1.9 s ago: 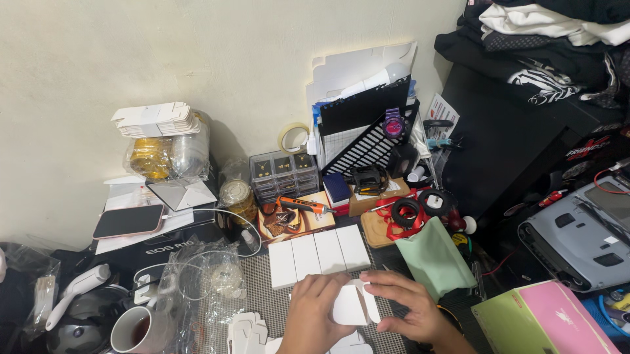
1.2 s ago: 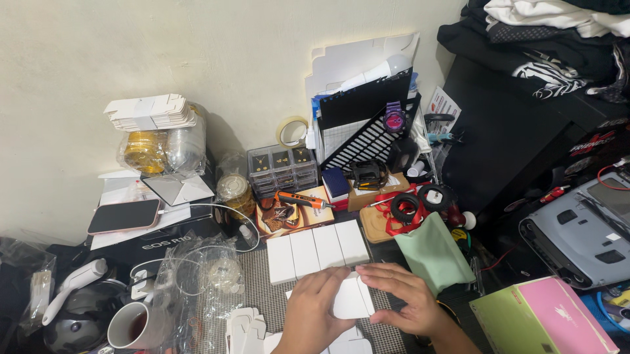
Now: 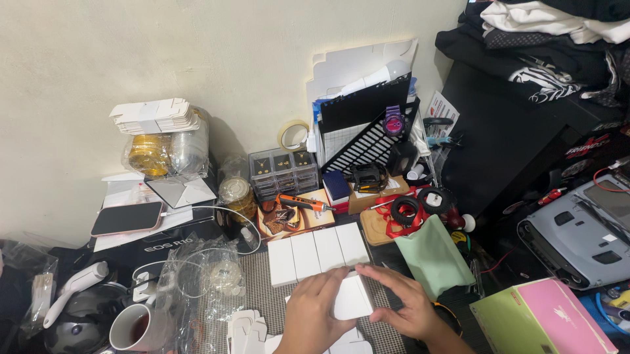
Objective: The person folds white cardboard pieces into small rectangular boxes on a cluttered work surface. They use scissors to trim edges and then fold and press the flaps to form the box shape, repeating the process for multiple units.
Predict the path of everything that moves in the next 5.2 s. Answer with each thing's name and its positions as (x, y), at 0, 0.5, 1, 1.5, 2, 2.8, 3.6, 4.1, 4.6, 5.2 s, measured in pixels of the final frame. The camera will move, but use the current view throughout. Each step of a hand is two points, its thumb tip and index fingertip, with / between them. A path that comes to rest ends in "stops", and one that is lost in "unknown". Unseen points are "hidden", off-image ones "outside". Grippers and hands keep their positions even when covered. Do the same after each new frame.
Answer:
small white cardboard box: (344, 300) (343, 301) (344, 305) (343, 302) (342, 301) (339, 297) (343, 301) (341, 300) (342, 250) (344, 244)
left hand: (351, 318)/(344, 269) (351, 322)/(343, 271) (353, 324)/(348, 275) (345, 319)/(343, 270) (345, 316)/(342, 268) (349, 310)/(338, 263) (346, 319)/(347, 271) (339, 319)/(348, 274) (334, 288)/(320, 250) (353, 300)/(359, 288)
right hand: (370, 319)/(367, 268) (369, 314)/(361, 277) (371, 308)/(355, 275) (366, 294)/(359, 264) (367, 291)/(356, 264) (348, 307)/(356, 258) (370, 290)/(361, 268) (387, 286)/(367, 273) (379, 283)/(370, 270) (361, 289)/(353, 282)

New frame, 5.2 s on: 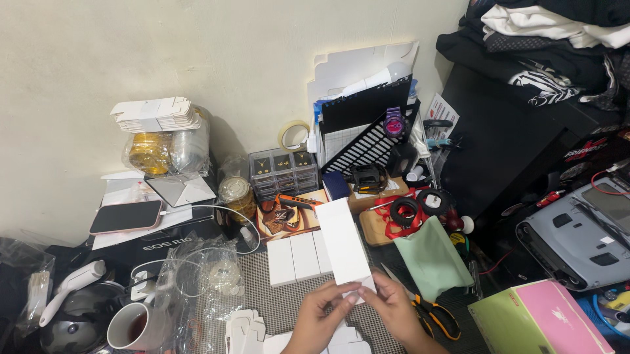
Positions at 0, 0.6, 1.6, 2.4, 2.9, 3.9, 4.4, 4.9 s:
small white cardboard box: (344, 244) (317, 233) (304, 223) (306, 225) stops
orange and black scissors: (418, 302) (412, 298) (415, 284) (357, 296) stops
left hand: (353, 301)/(358, 289) (333, 286)/(329, 271) (335, 276)/(329, 261) (342, 274)/(335, 261) stops
right hand: (361, 289)/(353, 282) (425, 318)/(433, 303) (426, 317)/(435, 307) (374, 327)/(370, 303) (374, 333)/(374, 303) (366, 325)/(359, 303) (366, 330)/(360, 303) (365, 324)/(357, 311)

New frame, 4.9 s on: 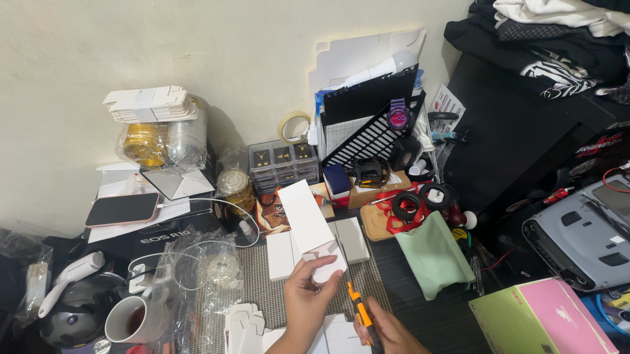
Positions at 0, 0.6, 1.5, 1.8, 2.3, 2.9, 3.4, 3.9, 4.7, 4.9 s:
small white cardboard box: (308, 222) (310, 224) (336, 246) (349, 261) (357, 268) (364, 318) (362, 323) (356, 328) (354, 321) (352, 318)
orange and black scissors: (354, 295) (357, 294) (398, 308) stops
left hand: (339, 274)/(335, 258) (341, 277)/(336, 261) (363, 314)/(355, 265) (380, 348)/(377, 277) (381, 353)/(382, 283) (362, 328)/(346, 262) (368, 353)/(378, 311) (369, 353)/(372, 312) (369, 350)/(364, 298) (371, 338)/(365, 292)
right hand: (364, 320)/(355, 306) (364, 320)/(355, 308) (391, 300)/(395, 268) (364, 305)/(385, 261) (371, 303)/(391, 269) (401, 294)/(403, 290) (385, 314)/(383, 300) (381, 341)/(370, 326) (373, 328)/(370, 307) (373, 322)/(368, 299)

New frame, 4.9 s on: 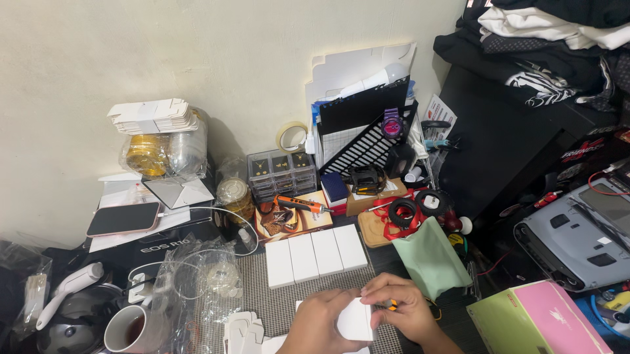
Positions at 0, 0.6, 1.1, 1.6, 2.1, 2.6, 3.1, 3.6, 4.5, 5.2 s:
small white cardboard box: (349, 321) (346, 305) (347, 304) (347, 301) (348, 306) (345, 299) (340, 301) (329, 291) (319, 237) (304, 232)
left hand: (369, 339)/(363, 294) (356, 319)/(355, 276) (353, 319)/(356, 273) (354, 317)/(355, 271) (352, 323)/(361, 274) (350, 318)/(352, 264) (344, 305)/(354, 266) (341, 294)/(359, 264) (347, 290)/(344, 271) (334, 285)/(328, 266)
right hand: (371, 324)/(365, 302) (369, 289)/(363, 282) (366, 287)/(369, 259) (364, 295)/(364, 276) (369, 286)/(369, 287) (367, 293)/(362, 271) (374, 295)/(366, 271) (378, 290)/(367, 275) (394, 302)/(391, 291) (414, 339)/(415, 325)

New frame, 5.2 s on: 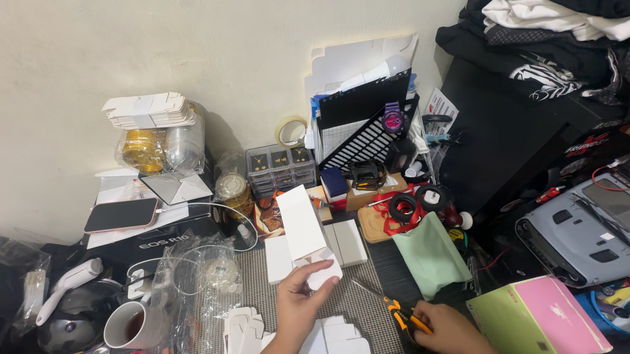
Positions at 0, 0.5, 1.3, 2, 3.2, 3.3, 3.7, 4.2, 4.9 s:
small white cardboard box: (305, 229) (310, 217) (305, 215) (307, 217) (305, 218) (305, 218) (305, 218) (310, 230) (355, 260)
orange and black scissors: (392, 305) (368, 283) (358, 292) (358, 292) (355, 292) (355, 292) (355, 291) (387, 296) (388, 302)
left hand: (336, 282)/(330, 263) (345, 273)/(337, 254) (342, 271)/(334, 252) (343, 273)/(335, 255) (341, 275)/(333, 255) (341, 273)/(334, 255) (340, 274)/(334, 256) (342, 284)/(335, 264) (360, 319)/(367, 282)
right hand: (416, 335)/(416, 321) (384, 314)/(383, 288) (372, 322)/(366, 286) (372, 320)/(363, 293) (366, 319)/(363, 290) (367, 319)/(361, 292) (364, 323)/(362, 289) (405, 319)/(408, 302) (380, 295)/(384, 280)

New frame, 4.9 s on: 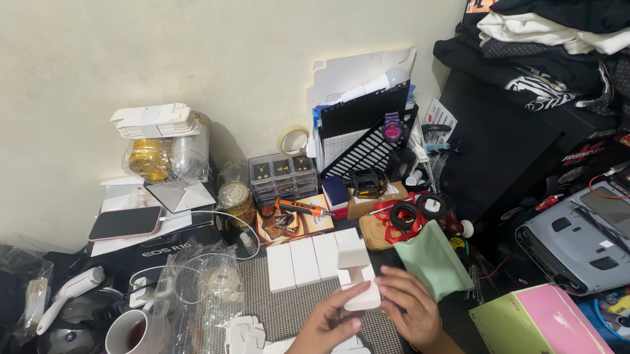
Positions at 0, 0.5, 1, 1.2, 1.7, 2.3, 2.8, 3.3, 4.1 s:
small white cardboard box: (354, 265) (368, 319) (362, 332) (360, 335) (358, 331) (355, 333) (352, 329) (345, 305) (346, 313)
left hand: (359, 324)/(366, 288) (361, 331)/(348, 270) (366, 353)/(372, 323) (366, 349)/(371, 320) (365, 347)/(368, 316) (354, 336)/(365, 311) (368, 349)/(364, 303) (358, 323)/(353, 278) (357, 334)/(357, 280)
right hand: (379, 301)/(382, 285) (396, 296)/(396, 280) (376, 326)/(371, 321) (380, 343)/(371, 329) (374, 341)/(370, 330) (372, 336)/(370, 328) (373, 324)/(369, 312) (364, 308)/(361, 278) (359, 295)/(363, 290)

